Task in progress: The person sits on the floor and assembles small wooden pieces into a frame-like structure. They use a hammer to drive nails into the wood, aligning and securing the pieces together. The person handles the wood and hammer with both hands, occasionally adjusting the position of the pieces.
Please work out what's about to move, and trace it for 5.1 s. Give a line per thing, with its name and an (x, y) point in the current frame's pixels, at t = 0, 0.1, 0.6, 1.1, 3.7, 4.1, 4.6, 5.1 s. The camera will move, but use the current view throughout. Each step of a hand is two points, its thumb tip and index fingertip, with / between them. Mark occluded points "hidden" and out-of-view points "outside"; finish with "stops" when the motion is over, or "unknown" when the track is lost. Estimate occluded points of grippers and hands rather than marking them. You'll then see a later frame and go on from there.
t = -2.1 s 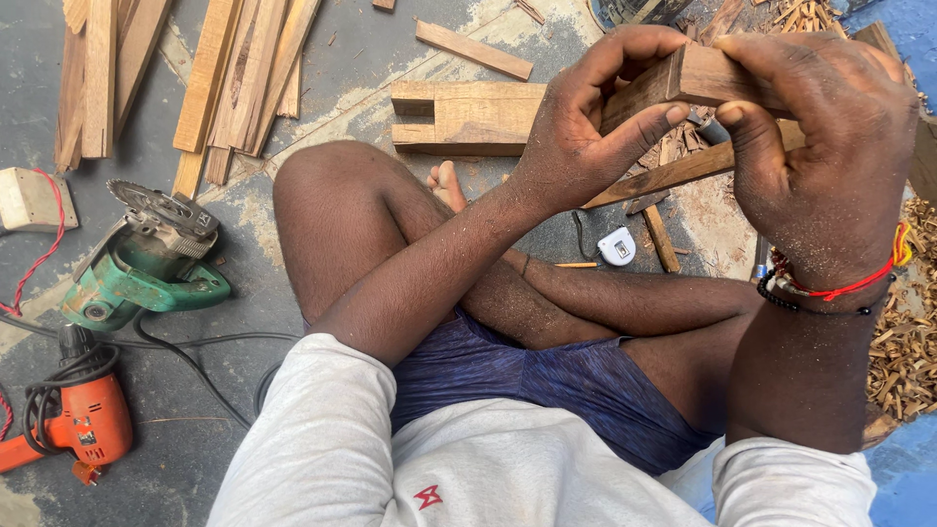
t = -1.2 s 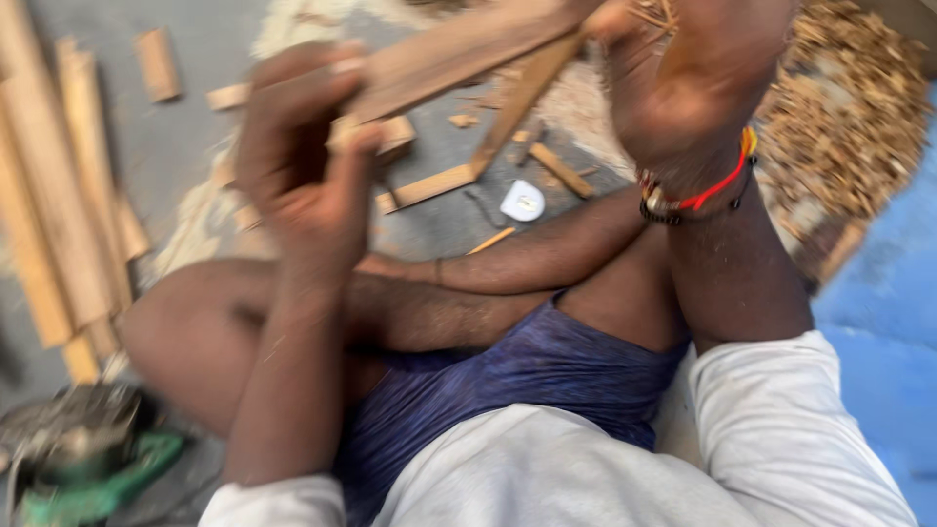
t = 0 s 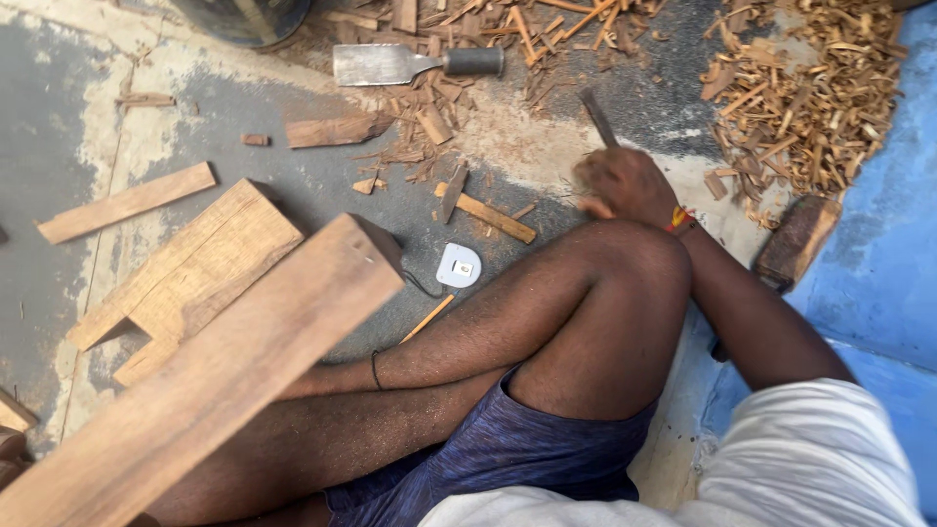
wooden frame: (205, 388) (215, 395) (216, 390) (227, 366) (391, 316) (261, 340) (227, 397) (207, 445)
left hand: (109, 422)/(51, 406) (110, 425)/(55, 412) (102, 432)/(51, 416) (106, 439)/(59, 425) (136, 346)/(108, 357) (220, 391)/(204, 392) (111, 367)/(78, 388) (212, 365)/(145, 388)
right hand: (582, 206)/(579, 176) (586, 220)/(571, 175) (523, 167)/(520, 104) (568, 168)/(566, 164) (484, 201)/(481, 197) (314, 342)/(325, 340) (130, 342)/(163, 321) (88, 312)/(160, 280)

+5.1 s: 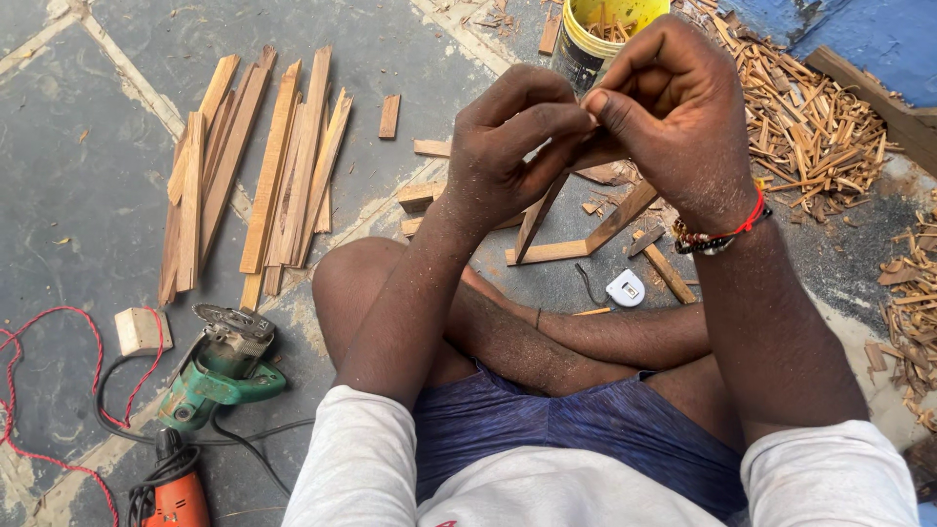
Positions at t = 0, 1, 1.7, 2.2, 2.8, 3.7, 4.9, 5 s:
wooden frame: (564, 173) (587, 157) (593, 151) (597, 148) (600, 142) (569, 145) (591, 169) (592, 173)
left hand: (593, 138)/(587, 122) (546, 166)/(555, 149) (551, 158)/(567, 153) (553, 155)/(566, 150) (552, 152)/(563, 148) (530, 142)/(526, 142) (562, 167)/(560, 153) (564, 167)/(563, 155)
right hand: (592, 90)/(617, 90) (561, 190)/(551, 138) (556, 186)/(552, 133) (558, 180)/(558, 128) (562, 176)/(563, 125) (555, 175)/(563, 134) (551, 204)/(564, 153) (548, 203)/(560, 156)

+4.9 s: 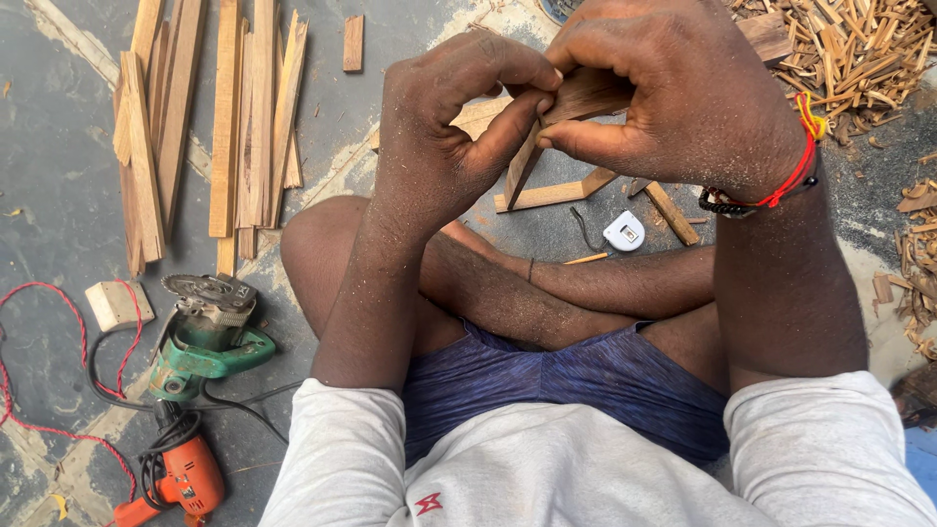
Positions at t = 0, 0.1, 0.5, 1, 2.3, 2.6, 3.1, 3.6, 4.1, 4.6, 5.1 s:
wooden frame: (593, 95) (594, 101) (666, 66) (674, 65) (655, 94) (635, 90) (628, 97) (623, 96) (622, 94) (621, 98) (658, 90)
hammer with wooden handle: (666, 208) (666, 208) (666, 208) (665, 204) (827, 4) outside outside outside outside outside outside
left hand: (554, 96)/(551, 77) (558, 95)/(555, 79) (562, 85)/(562, 80) (563, 88)/(562, 86) (564, 108)/(568, 98) (557, 98)/(562, 97) (563, 102)/(569, 96) (563, 100)/(569, 101) (571, 109)/(566, 49) (576, 107)/(561, 43) (576, 110)/(566, 37)
right hand: (542, 146)/(556, 75) (539, 145)/(552, 79) (863, 37)/(867, 30) (676, 235)/(688, 222) (775, 11)/(736, 28) outside outside outside outside outside outside

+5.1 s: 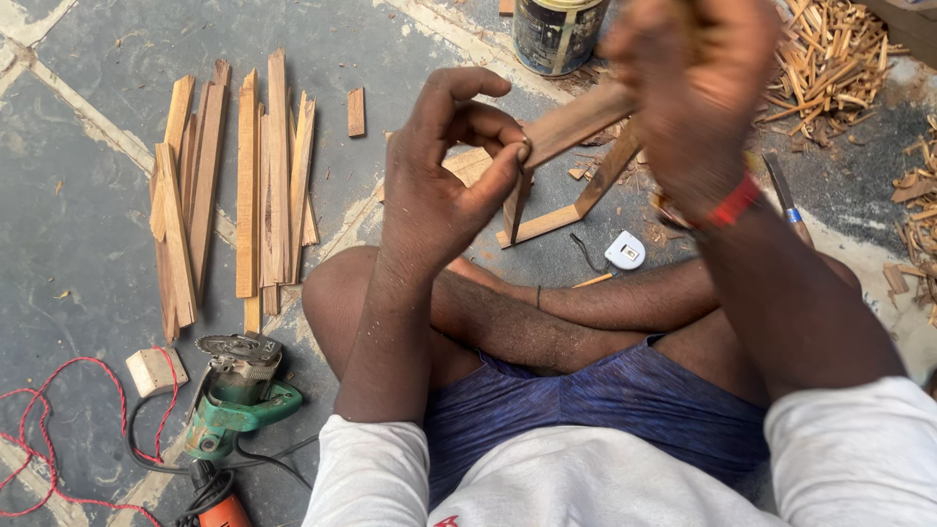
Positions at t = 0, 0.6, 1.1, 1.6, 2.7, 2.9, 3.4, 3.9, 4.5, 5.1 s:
wooden frame: (589, 116) (602, 109) (637, 97) (606, 108) (597, 85) (592, 81) (597, 79) (498, 146) (541, 115) (545, 122)
hammer with wooden handle: (685, 26) (621, 97) (562, 142) (582, 99) (574, 243) (554, 261) (446, 267) stops
small nail: (527, 143) (531, 145) (536, 152) (537, 143) hidden hidden hidden hidden (512, 118) (513, 125)
left hand: (524, 142)/(500, 84) (530, 146)/(494, 86) (531, 150)/(498, 89) (534, 147)/(498, 93) (551, 171)/(487, 100) (538, 156)/(473, 94) (541, 153)/(506, 105) (526, 169)/(496, 122) (524, 158)/(498, 109) (528, 162)/(502, 113)
right hand: (652, 6)/(629, 28) (685, 159)/(699, 105) (667, 177)/(686, 114) (688, 183)/(693, 122) (634, 275)/(622, 266) (592, 280)/(577, 273) (590, 259)/(598, 254) (480, 157)/(459, 97) (507, 151)/(500, 101) (500, 157)/(499, 110)

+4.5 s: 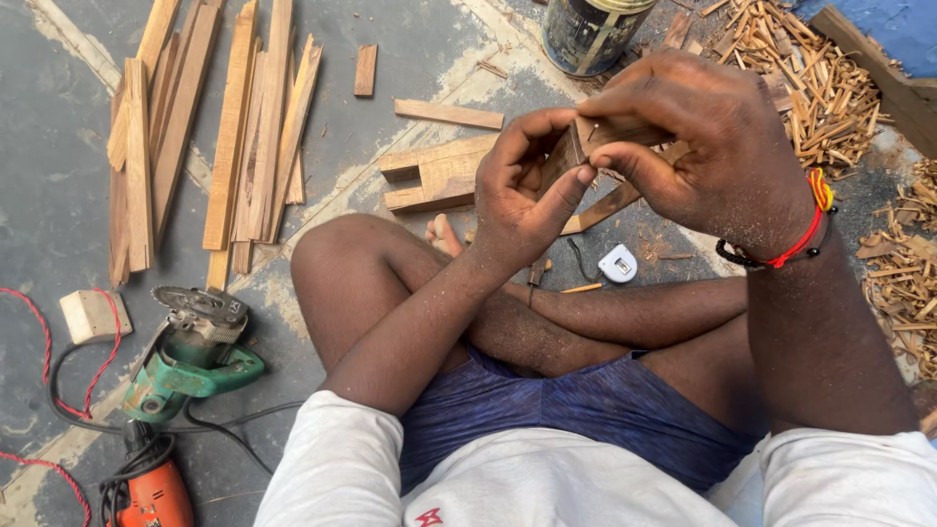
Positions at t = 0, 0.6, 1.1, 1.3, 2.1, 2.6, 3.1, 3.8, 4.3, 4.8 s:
wooden frame: (622, 135) (625, 143) (627, 140) (628, 140) (629, 141) (615, 143) (607, 144) (646, 131) (635, 132) (604, 148)
left hand: (586, 172)/(568, 119) (589, 177)/(570, 124) (587, 174)/(574, 121) (589, 175)/(574, 126) (591, 175)/(573, 127) (591, 169)/(571, 121) (568, 168)/(569, 126) (537, 123)/(605, 133) (552, 118)/(607, 139) (556, 146)/(576, 121)
right hand: (590, 163)/(593, 113) (585, 167)/(594, 122) (587, 161)/(603, 124) (590, 162)/(605, 125) (587, 163)/(607, 126) (585, 160)/(599, 126) (590, 160)/(598, 126) (632, 116)/(628, 54) (635, 128)/(608, 75) (576, 167)/(569, 102)

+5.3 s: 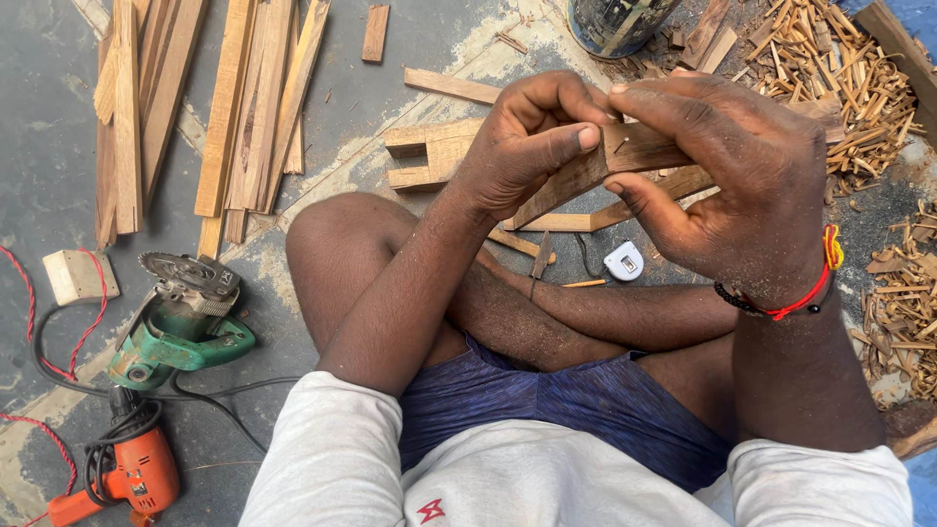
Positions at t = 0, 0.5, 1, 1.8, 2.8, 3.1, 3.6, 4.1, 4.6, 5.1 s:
wooden frame: (651, 146) (671, 142) (681, 144) (743, 160) (759, 172) (753, 171) (750, 185) (706, 203) (754, 178) (717, 198)
hammer with wooden handle: (521, 246) (521, 246) (521, 246) (515, 251) (601, 333) (715, 376) outside (792, 188) outside (797, 180)
small nail: (619, 145) (629, 140) (623, 151) (628, 175) (642, 179) (641, 178) (641, 194) (645, 193) (649, 192) hidden
left hand: (590, 136)/(590, 127) (586, 129)/(625, 123) (563, 67)/(651, 165) (599, 100)/(658, 186) (607, 117)/(672, 191) (599, 143)/(668, 187) (628, 274)/(671, 209) (573, 162)/(683, 193) (568, 141)/(674, 202) (572, 139)/(677, 205)
right hand: (599, 183)/(624, 94) (602, 177)/(643, 76) (615, 182)/(650, 62) (529, 290)/(530, 261) (591, 334)/(565, 307) (714, 427)/(683, 391) (917, 310)/(872, 286) (824, 262)/(824, 172) (834, 244)/(847, 146) (784, 280)/(812, 197)

